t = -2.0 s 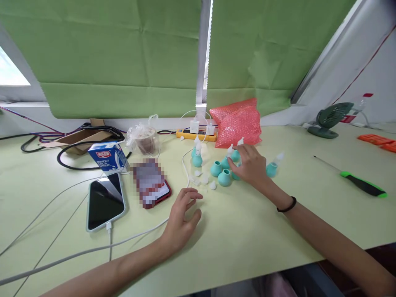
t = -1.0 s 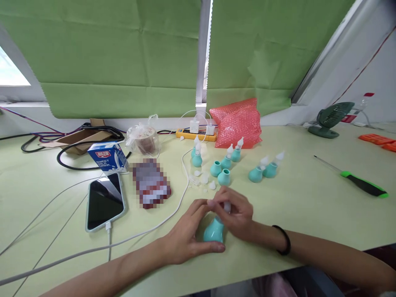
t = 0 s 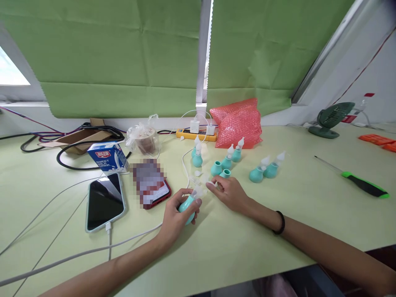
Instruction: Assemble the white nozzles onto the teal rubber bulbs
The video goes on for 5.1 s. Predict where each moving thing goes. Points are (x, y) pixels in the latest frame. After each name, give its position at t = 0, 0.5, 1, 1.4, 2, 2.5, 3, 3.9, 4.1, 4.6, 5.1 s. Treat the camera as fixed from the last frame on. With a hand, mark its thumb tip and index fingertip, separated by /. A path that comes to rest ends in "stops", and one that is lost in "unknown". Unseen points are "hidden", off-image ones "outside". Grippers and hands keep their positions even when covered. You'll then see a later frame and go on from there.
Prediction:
teal rubber bulb: (187, 209) (192, 217) (193, 221) (194, 222) (196, 222) (189, 212) (194, 210) (205, 223) (195, 208) (205, 206) (209, 218)
translucent white nozzle: (197, 193) (198, 197) (200, 199) (199, 199) (200, 199) (197, 193) (207, 203) (221, 215) (224, 207) (246, 162) hidden
left hand: (200, 199)/(197, 197) (199, 197)/(202, 211) (200, 199)/(204, 209) (200, 200)/(203, 205) (202, 203)/(202, 204) (200, 200)/(199, 201) (209, 212)/(204, 213) (215, 228)/(216, 209) (204, 210)/(204, 197) (202, 208)/(206, 197) (210, 222)/(212, 212)
right hand: (208, 185)/(214, 189) (208, 191)/(207, 188) (205, 201)/(204, 202) (207, 204)/(204, 203) (208, 202)/(207, 205) (210, 188)/(209, 192) (207, 200)/(209, 203) (213, 206)/(231, 207) (214, 206)/(234, 204) (238, 157)/(248, 168) (213, 181)/(207, 175)

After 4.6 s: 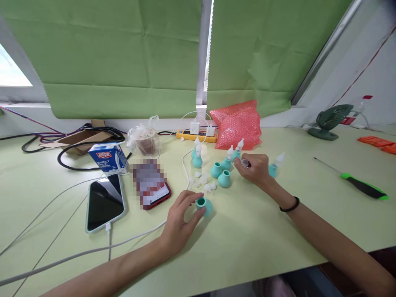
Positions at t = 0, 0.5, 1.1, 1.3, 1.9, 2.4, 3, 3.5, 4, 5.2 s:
teal rubber bulb: (205, 207) (209, 219) (206, 209) (207, 214) (244, 192) (237, 172) stops
teal rubber bulb: (256, 176) (256, 176) (256, 176) (256, 176) (256, 176) (256, 176) (256, 176) (256, 176) (257, 171) (219, 205)
translucent white nozzle: (264, 164) (264, 164) (264, 164) (264, 164) (264, 164) (264, 164) (264, 164) (264, 164) (265, 163) (206, 204)
left hand: (202, 208)/(206, 197) (210, 222)/(212, 213) (204, 210)/(208, 202) (204, 212)/(208, 204) (201, 214)/(208, 203) (203, 221)/(213, 210) (204, 223)/(214, 215) (203, 223)/(214, 220) (204, 225)/(214, 221) (195, 203)/(201, 197)
right hand: (238, 158)/(248, 169) (213, 182)/(207, 176) (213, 195)/(210, 188) (216, 209)/(208, 199) (243, 197)/(252, 186) (237, 176)/(239, 173) (251, 157)/(258, 153) (259, 156)/(258, 149) (261, 167)/(258, 160) (218, 212)/(217, 202)

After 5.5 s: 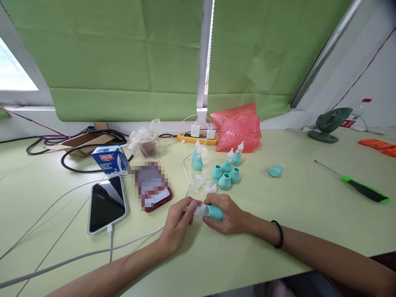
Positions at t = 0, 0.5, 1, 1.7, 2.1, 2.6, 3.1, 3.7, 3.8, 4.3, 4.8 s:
teal rubber bulb: (215, 213) (216, 221) (212, 207) (217, 206) (215, 208) (214, 204) (213, 207) (212, 211) (212, 209) (213, 209) (215, 209)
translucent white nozzle: (201, 210) (203, 226) (196, 205) (204, 202) (203, 205) (202, 202) (200, 205) (200, 208) (201, 206) (202, 206) (203, 209)
left hand: (198, 203)/(204, 210) (199, 199)/(198, 198) (192, 205)/(198, 193) (200, 208)/(207, 198) (200, 207)/(205, 209) (200, 204)/(203, 205) (197, 204)/(198, 212) (197, 207)/(198, 214) (199, 207)/(200, 202) (200, 205)/(201, 210) (192, 197)/(196, 191)
right hand: (208, 217)/(207, 210) (210, 231)/(208, 223) (203, 212)/(204, 205) (212, 206)/(212, 201) (211, 207)/(214, 206) (212, 202)/(209, 200) (210, 205)/(208, 205) (209, 210)/(213, 209) (209, 210)/(213, 208) (210, 209)/(215, 207) (213, 212)/(215, 209)

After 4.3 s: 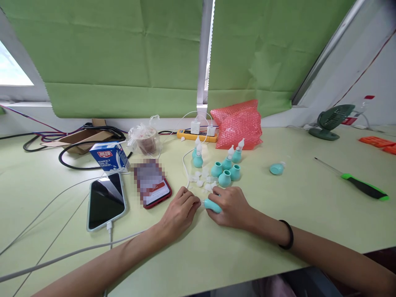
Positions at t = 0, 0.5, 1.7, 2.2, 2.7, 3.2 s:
teal rubber bulb: (213, 206) (215, 207) (223, 213) (215, 148) (209, 157) (211, 158)
translucent white nozzle: (202, 204) (203, 207) (202, 191) (203, 190) hidden hidden
left hand: (199, 202)/(201, 207) (191, 195)/(196, 189) (199, 206)/(206, 195) (197, 206)/(206, 198) (198, 208)/(208, 192) (206, 188)/(202, 169)
right hand: (210, 206)/(214, 204) (213, 209)/(214, 206) (222, 227)/(214, 215) (214, 149)/(213, 144) (210, 154)/(209, 149) (277, 157)/(285, 146)

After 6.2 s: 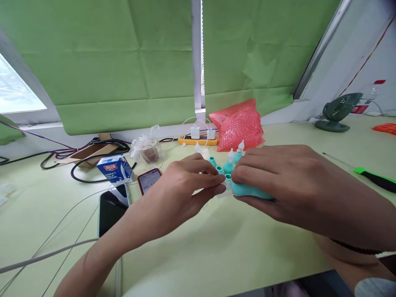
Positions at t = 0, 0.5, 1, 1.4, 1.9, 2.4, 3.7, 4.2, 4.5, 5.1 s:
teal rubber bulb: (251, 191) (239, 205) (242, 212) (248, 211) (248, 191) (239, 182) (217, 166) (238, 178) (250, 153) (236, 167)
translucent white nozzle: (225, 189) (225, 208) (228, 217) (227, 225) (227, 197) (221, 185) hidden (191, 171) hidden hidden
left hand: (226, 187)/(225, 199) (218, 201)/(224, 215) (217, 203)/(225, 221) (212, 213)/(219, 224) (221, 201)/(227, 193) (217, 184)/(220, 187) (206, 151)/(201, 173) (207, 147)/(192, 175) (209, 160)/(200, 168) (208, 166)/(205, 166)
right hand: (235, 188)/(246, 192) (238, 194)/(244, 208) (239, 201)/(246, 214) (244, 211)/(248, 215) (240, 196)/(241, 195) (234, 181)/(244, 183) (210, 170)/(213, 165) (216, 196)/(226, 188) (232, 166)/(238, 161) (230, 169)/(235, 162)

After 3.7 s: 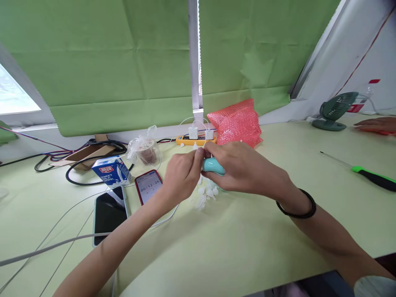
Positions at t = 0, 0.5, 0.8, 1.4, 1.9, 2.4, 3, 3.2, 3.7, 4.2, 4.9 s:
teal rubber bulb: (213, 167) (234, 179) (246, 153) (232, 168) (245, 169) stops
teal rubber bulb: (198, 167) (198, 167) (198, 167) (198, 167) (198, 167) (198, 167) (197, 167) (211, 168) (233, 200) (226, 207) (228, 208)
translucent white nozzle: (195, 156) (195, 156) (195, 156) (195, 156) (195, 156) (195, 156) (195, 155) (204, 155) (220, 187) (209, 207) (210, 203)
left hand: (203, 151)/(198, 174) (203, 147)/(188, 177) (206, 160)/(197, 168) (205, 167)/(203, 166) (199, 164)/(202, 158) (199, 163)/(196, 149) (198, 158)/(199, 154) (210, 156)/(208, 146) (215, 169)/(218, 166) (208, 185)/(214, 179) (210, 198)/(213, 203)
right hand: (207, 171)/(210, 166) (213, 198)/(223, 189) (229, 167)/(235, 162) (227, 169)/(233, 163) (240, 166)/(244, 165) (239, 162)/(242, 164) (245, 158)/(248, 153) (244, 181)/(250, 159) (224, 185)/(222, 198) (219, 211)/(219, 204) (221, 209)/(217, 201)

